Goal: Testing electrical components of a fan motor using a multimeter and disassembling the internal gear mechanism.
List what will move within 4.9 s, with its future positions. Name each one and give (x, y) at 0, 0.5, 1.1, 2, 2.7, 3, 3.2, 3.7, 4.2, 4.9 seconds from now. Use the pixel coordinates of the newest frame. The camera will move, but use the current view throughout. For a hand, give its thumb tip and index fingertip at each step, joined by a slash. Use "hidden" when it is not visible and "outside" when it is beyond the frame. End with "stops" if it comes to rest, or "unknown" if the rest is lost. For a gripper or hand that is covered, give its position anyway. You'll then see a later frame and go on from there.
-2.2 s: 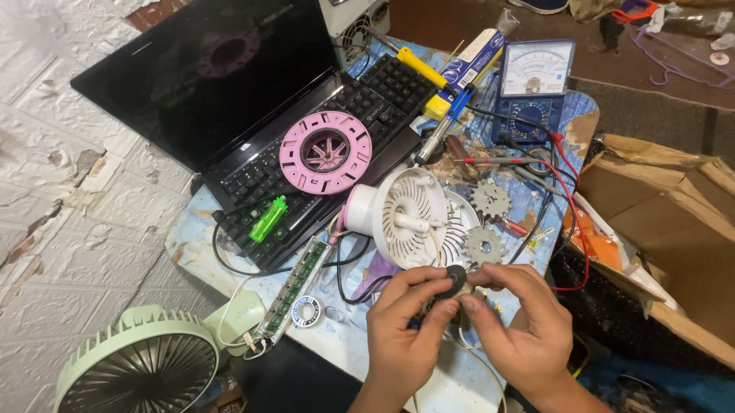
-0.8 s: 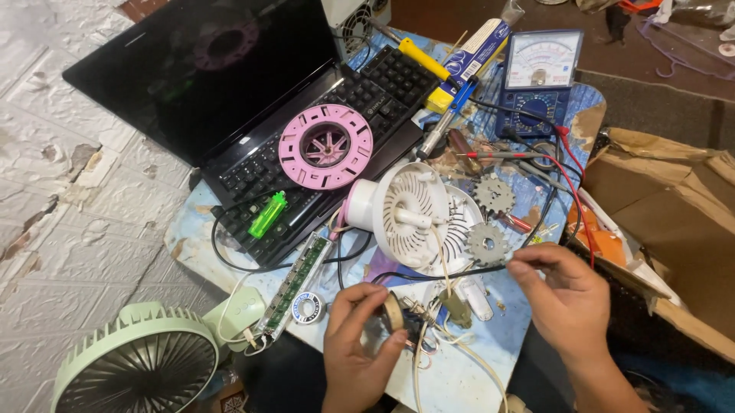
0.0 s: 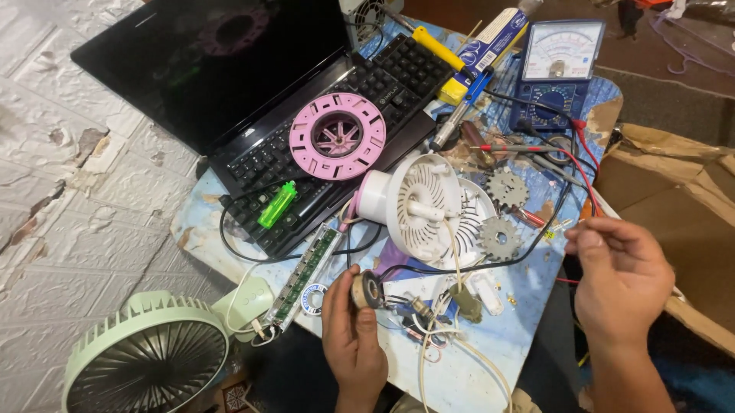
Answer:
small copper coil on black spool: (366, 290) (376, 292) (382, 295) (383, 296) (371, 294) (381, 295) (383, 294) (388, 294) stops
white round fan housing with centre hole: (426, 209) (426, 209) (422, 205) (491, 156) (469, 140) (492, 139) (492, 141) (451, 174) stops
white and pink cylindrical fan base: (374, 196) (374, 196) (374, 196) (390, 183) (387, 188) (397, 181) (399, 179) (382, 203) stops
silver metal sprocket gear: (498, 237) (498, 237) (498, 237) (498, 237) (498, 237) (498, 237) (498, 237) (498, 237) (493, 250) (480, 266)
left hand: (365, 308)/(349, 273) (373, 310)/(361, 275) (378, 314)/(369, 279) (383, 314)/(372, 280) (386, 311)/(360, 298) (398, 311)/(373, 299) (398, 311)/(375, 297) (401, 310)/(379, 291) stops
right hand: (589, 231)/(590, 224) (590, 237)/(591, 229) (397, 272)/(419, 164) (479, 193)/(519, 103) (445, 179)/(490, 90) (492, 159)/(514, 90) (492, 165)/(505, 90) (510, 157)/(501, 144) (510, 257)/(508, 243) (497, 248)/(500, 225)

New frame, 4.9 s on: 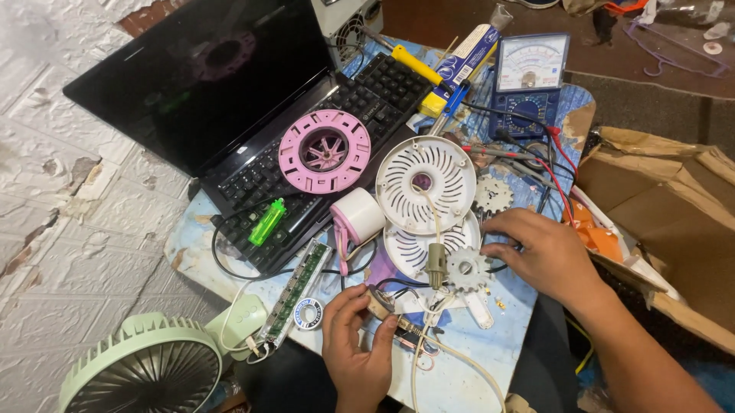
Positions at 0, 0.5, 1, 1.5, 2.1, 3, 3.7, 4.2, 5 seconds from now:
small copper coil on black spool: (380, 304) (380, 302) (381, 304) (381, 303) (382, 302) (381, 302) (398, 272) (413, 277) (410, 277)
silver metal sprocket gear: (467, 268) (467, 268) (468, 275) (437, 218) (422, 224) stops
pink metal tweezers: hidden hidden hidden hidden hidden (486, 254) (503, 267) (495, 285) (548, 232)
left hand: (391, 317)/(370, 297) (390, 317)/(370, 297) (391, 318)/(371, 298) (390, 318)/(370, 296) (392, 318)/(373, 295) (390, 317)/(371, 295) (407, 289)/(381, 253) (418, 294)/(402, 256) (411, 293)/(401, 255)
right hand: (483, 253)/(484, 231) (484, 254)/(486, 251) (470, 302)/(472, 265) (443, 250)/(450, 218) (485, 239)/(483, 230) (509, 226)/(479, 244) (481, 276)/(482, 262) (469, 296)/(470, 286) (516, 231)/(514, 219)

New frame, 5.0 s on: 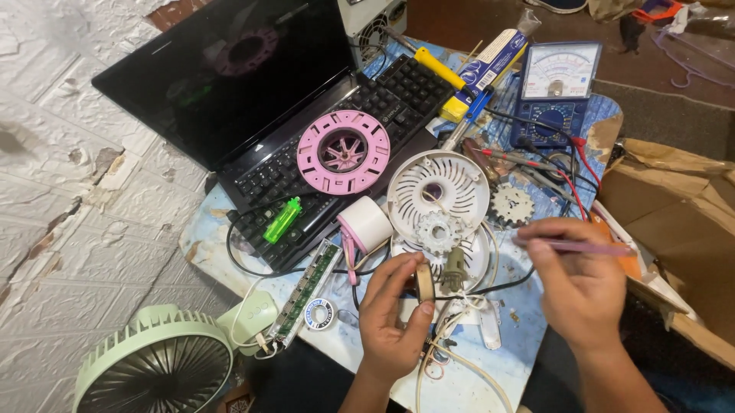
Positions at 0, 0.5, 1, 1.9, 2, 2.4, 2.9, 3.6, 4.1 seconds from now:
small copper coil on black spool: (425, 283) (426, 285) (423, 287) (415, 282) (424, 294) (434, 301) (439, 302) stops
pink metal tweezers: (568, 245) (527, 295) (514, 314) (535, 313) (535, 319) (528, 328) (523, 335) (529, 330) (523, 333)
left hand: (426, 300)/(417, 261) (428, 301)/(422, 265) (418, 301)/(430, 276) (426, 283)/(429, 249) (445, 308)/(435, 253) (456, 317)/(447, 265) (459, 317)/(452, 267) stops
right hand: (535, 243)/(534, 231) (488, 292)/(485, 283) (485, 311)/(476, 307) (509, 315)/(503, 317) (506, 325)/(499, 325) (503, 331)/(492, 331) (497, 336)/(486, 336) (503, 330)/(496, 327) (494, 333)/(486, 325)

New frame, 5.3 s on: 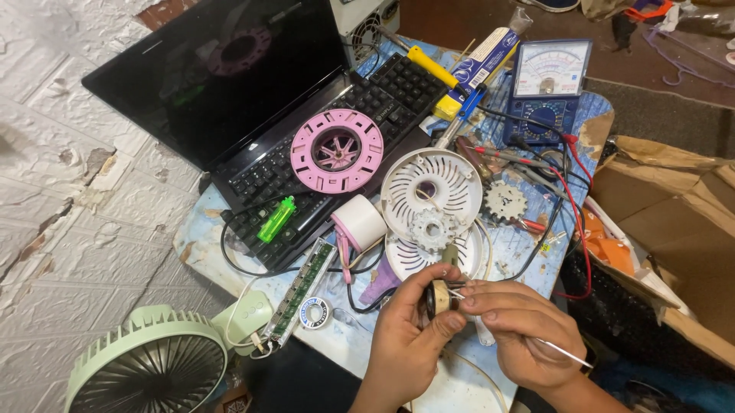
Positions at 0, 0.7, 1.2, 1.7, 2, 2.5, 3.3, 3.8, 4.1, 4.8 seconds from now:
pink metal tweezers: (520, 332) (517, 341) (513, 352) (515, 350) (518, 353) (531, 319) (521, 333) (525, 335) (529, 322) (520, 340)
left hand: (460, 313)/(449, 269) (452, 310)/(437, 263) (450, 306)/(434, 261) (455, 310)/(440, 264) (457, 312)/(442, 262) (458, 321)/(445, 265) (451, 313)/(443, 263) (454, 317)/(448, 268) (451, 318)/(446, 268) (458, 318)/(453, 273)
right hand: (488, 320)/(483, 319) (489, 332)/(481, 334) (486, 342)/(472, 337) (490, 344)/(477, 339) (487, 344)/(477, 340) (503, 321)/(498, 318) (498, 331)/(488, 333) (499, 329)/(488, 328) (505, 327)/(499, 321) (494, 334)/(487, 330)

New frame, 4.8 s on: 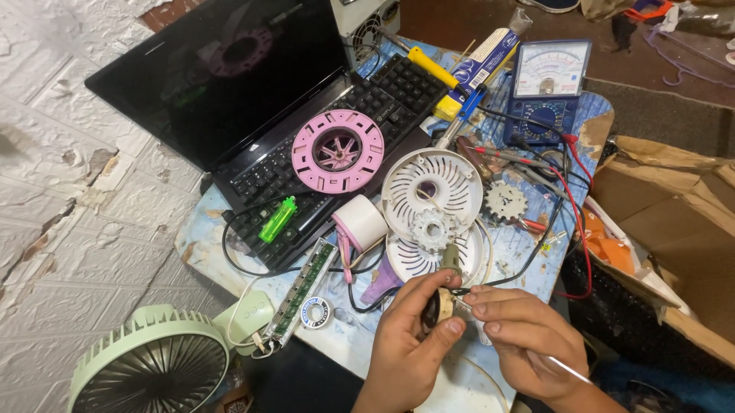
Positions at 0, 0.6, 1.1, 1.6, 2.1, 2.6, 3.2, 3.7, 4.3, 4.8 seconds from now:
pink metal tweezers: (520, 341) (526, 337) (525, 338) (526, 335) (526, 345) (540, 317) (498, 307) hidden hidden hidden
strip of beige masking tape: hidden hidden hidden hidden hidden hidden (451, 304) (461, 301) (472, 283) (474, 283)
left hand: (458, 318)/(454, 273) (458, 317)/(446, 278) (459, 318)/(444, 276) (461, 321)/(450, 276) (461, 318)/(454, 281) (459, 319)/(450, 273) (460, 323)/(445, 266) (460, 321)/(452, 271) (444, 319)/(459, 276) (438, 303)/(452, 280)
right hand: (494, 335)/(487, 331) (499, 330)/(496, 326) (497, 335)/(491, 336) (498, 333)/(497, 330) (503, 336)/(494, 336) (520, 317)/(519, 313) (452, 314)/(449, 297) (470, 290)/(470, 300) (495, 274)/(481, 279) (509, 271)/(497, 276)

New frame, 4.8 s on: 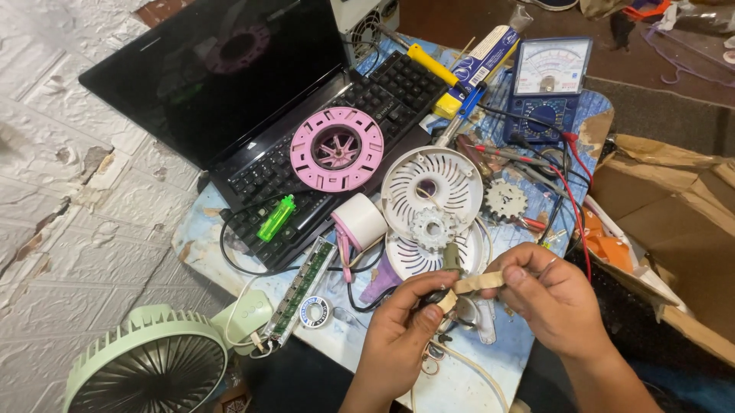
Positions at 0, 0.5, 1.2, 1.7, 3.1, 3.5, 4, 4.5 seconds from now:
small copper coil on black spool: (440, 302) (438, 296) (449, 295) (478, 281) (458, 305) (458, 308) (461, 316) (468, 308)
strip of beige masking tape: (474, 283) (463, 272) (454, 295) (466, 305) (437, 265) (432, 262) (429, 265) (418, 257)
left hand: (438, 303)/(452, 280) (430, 298)/(447, 272) (462, 311)/(446, 264) (460, 319)/(451, 275) (418, 274)/(420, 244) (409, 272)/(402, 233) (405, 268)/(396, 228) (420, 283)/(423, 258)
right hand: (510, 270)/(497, 276) (503, 257)/(505, 244) (455, 313)/(448, 272) (473, 308)/(485, 262) (464, 334)/(457, 275) (464, 336)/(455, 276) (467, 339)/(453, 291) (473, 335)/(469, 275)

